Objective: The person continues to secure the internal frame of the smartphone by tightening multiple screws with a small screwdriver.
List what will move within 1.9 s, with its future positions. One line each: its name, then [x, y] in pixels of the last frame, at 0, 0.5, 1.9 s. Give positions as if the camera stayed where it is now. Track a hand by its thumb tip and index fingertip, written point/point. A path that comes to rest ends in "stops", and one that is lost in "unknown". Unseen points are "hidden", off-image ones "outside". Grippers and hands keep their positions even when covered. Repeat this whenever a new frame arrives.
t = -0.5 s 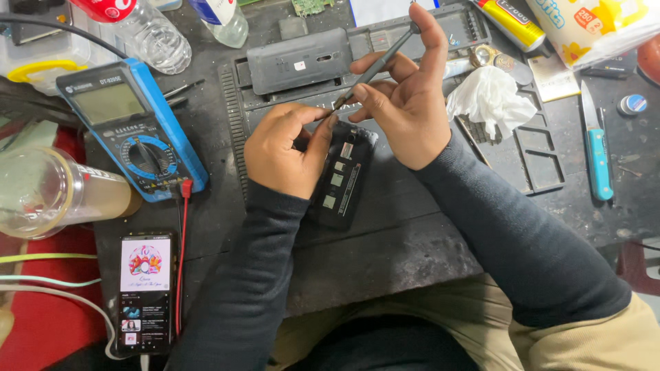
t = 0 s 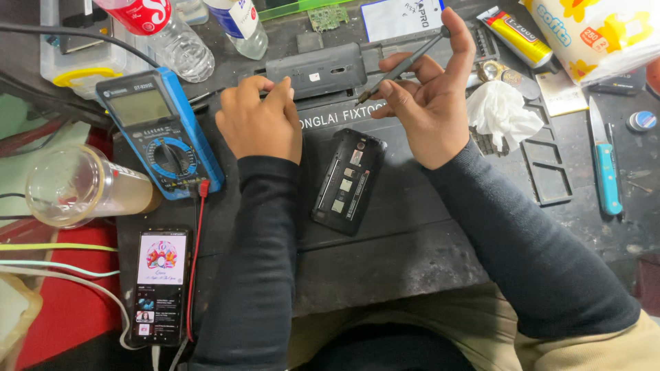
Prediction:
small gray screwdriver: [403, 65] [405, 66] [393, 96]
left hand: [283, 96]/[288, 85] [330, 103]/[332, 94] [351, 125]/[340, 127]
right hand: [384, 83]/[444, 20] [388, 84]/[452, 21] [375, 112]/[435, 63]

